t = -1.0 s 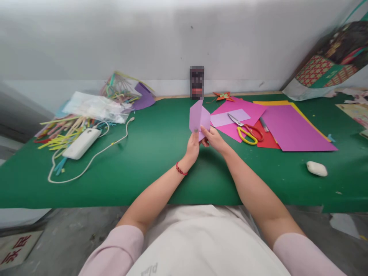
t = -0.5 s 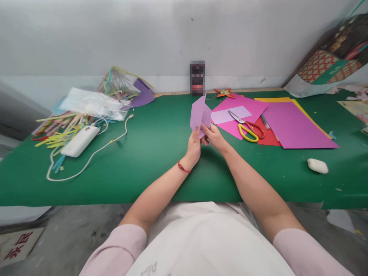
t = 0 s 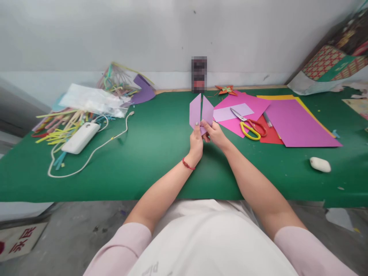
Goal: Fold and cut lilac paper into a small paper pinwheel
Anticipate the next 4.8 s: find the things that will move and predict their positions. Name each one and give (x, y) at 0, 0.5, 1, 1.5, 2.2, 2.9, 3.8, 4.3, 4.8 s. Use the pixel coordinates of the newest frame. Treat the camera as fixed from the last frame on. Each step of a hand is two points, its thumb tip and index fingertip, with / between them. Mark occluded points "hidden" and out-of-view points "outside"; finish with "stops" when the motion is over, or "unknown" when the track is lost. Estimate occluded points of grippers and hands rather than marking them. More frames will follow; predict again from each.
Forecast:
folded lilac paper: (201, 113) (202, 111) (199, 113) (202, 133) (204, 143) (203, 140) (203, 143) stops
scissors with red and yellow handles: (246, 123) (246, 123) (246, 123) (246, 123) (246, 123) (242, 122) (211, 120) (218, 120) (215, 122)
left hand: (195, 123)/(204, 139) (203, 121)/(210, 130) (201, 121)/(204, 131) (201, 127)/(199, 125) (202, 134)/(204, 128) (202, 133)/(201, 133) (201, 133)/(200, 133) (202, 134)/(202, 133) (204, 138)/(203, 137)
right hand: (202, 121)/(201, 129) (206, 119)/(205, 129) (201, 119)/(200, 125) (200, 128)/(206, 136) (203, 134)/(208, 141) (243, 121)/(249, 121) (209, 112)/(211, 125) (214, 111)/(218, 128) (212, 114)/(215, 128)

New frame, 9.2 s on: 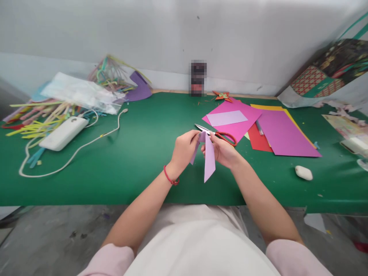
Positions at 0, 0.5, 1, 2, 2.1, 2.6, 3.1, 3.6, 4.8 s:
folded lilac paper: (206, 151) (209, 151) (209, 144) (202, 143) (201, 142) (203, 143) (204, 146) (198, 143) (199, 143)
left hand: (198, 135)/(203, 137) (201, 134)/(205, 135) (202, 129)/(204, 134) (199, 126)/(203, 128) (201, 130)/(203, 125) (203, 139)/(206, 126) (207, 142)/(207, 129) (201, 137)/(199, 127) (202, 136)/(201, 124)
right hand: (208, 132)/(203, 140) (209, 131)/(202, 142) (205, 127)/(204, 136) (201, 122)/(200, 138) (201, 121)/(199, 139) (206, 127)/(202, 144) (207, 131)/(202, 142) (199, 127)/(203, 137) (210, 128)/(210, 130)

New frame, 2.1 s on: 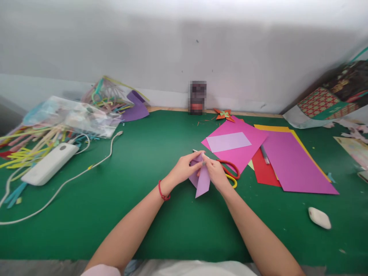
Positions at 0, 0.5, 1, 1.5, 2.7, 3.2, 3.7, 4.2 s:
left hand: (202, 162)/(204, 154) (203, 170)/(208, 155) (208, 176)/(208, 159) (201, 168)/(199, 154) (202, 165)/(202, 151) (204, 172)/(203, 160) (212, 185)/(211, 169) (203, 185)/(209, 171)
right hand: (202, 154)/(200, 172) (207, 159)/(202, 177) (208, 164)/(203, 173) (199, 158)/(204, 169) (212, 157)/(212, 158) (205, 164)/(204, 165) (217, 168)/(220, 164) (221, 178)/(217, 162)

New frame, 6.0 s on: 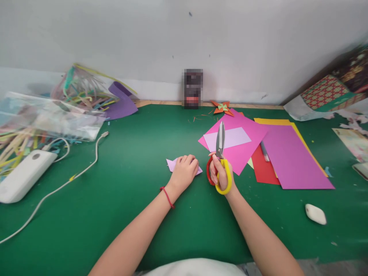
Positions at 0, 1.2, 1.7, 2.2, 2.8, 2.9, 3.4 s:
scissors with red and yellow handles: (220, 158) (220, 160) (226, 166) (225, 165) (223, 163) stops
right hand: (214, 155)/(209, 158) (215, 159)/(209, 158) (216, 163)/(209, 161) (218, 164)/(212, 162) (218, 161)/(212, 162) stops

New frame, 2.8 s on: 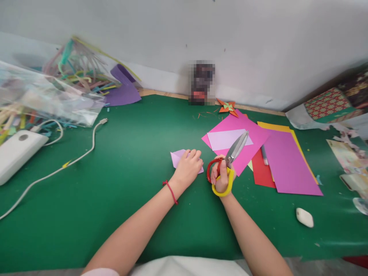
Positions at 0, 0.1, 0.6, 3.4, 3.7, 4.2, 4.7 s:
scissors with red and yellow handles: (228, 163) (228, 163) (227, 161) hidden (215, 155) (221, 151) (229, 159)
left hand: (201, 163)/(197, 165) (202, 163)/(197, 166) (202, 162)/(196, 165) (199, 156)/(194, 162) (198, 156)/(194, 162) (203, 160)/(195, 163) (203, 159)/(195, 162)

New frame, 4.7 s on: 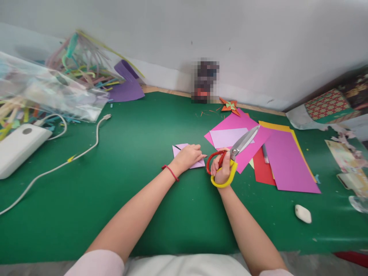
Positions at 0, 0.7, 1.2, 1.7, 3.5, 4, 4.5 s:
folded lilac paper: (186, 154) (185, 154) (185, 154) (186, 153) (190, 160) stops
left hand: (205, 156)/(197, 159) (200, 151)/(197, 155) (200, 151)/(197, 156) (199, 151)/(197, 156) (193, 157)/(192, 155) stops
right hand: (227, 152)/(219, 152) (223, 154)/(215, 152) (216, 153)/(209, 151) (220, 150)/(212, 150) unknown

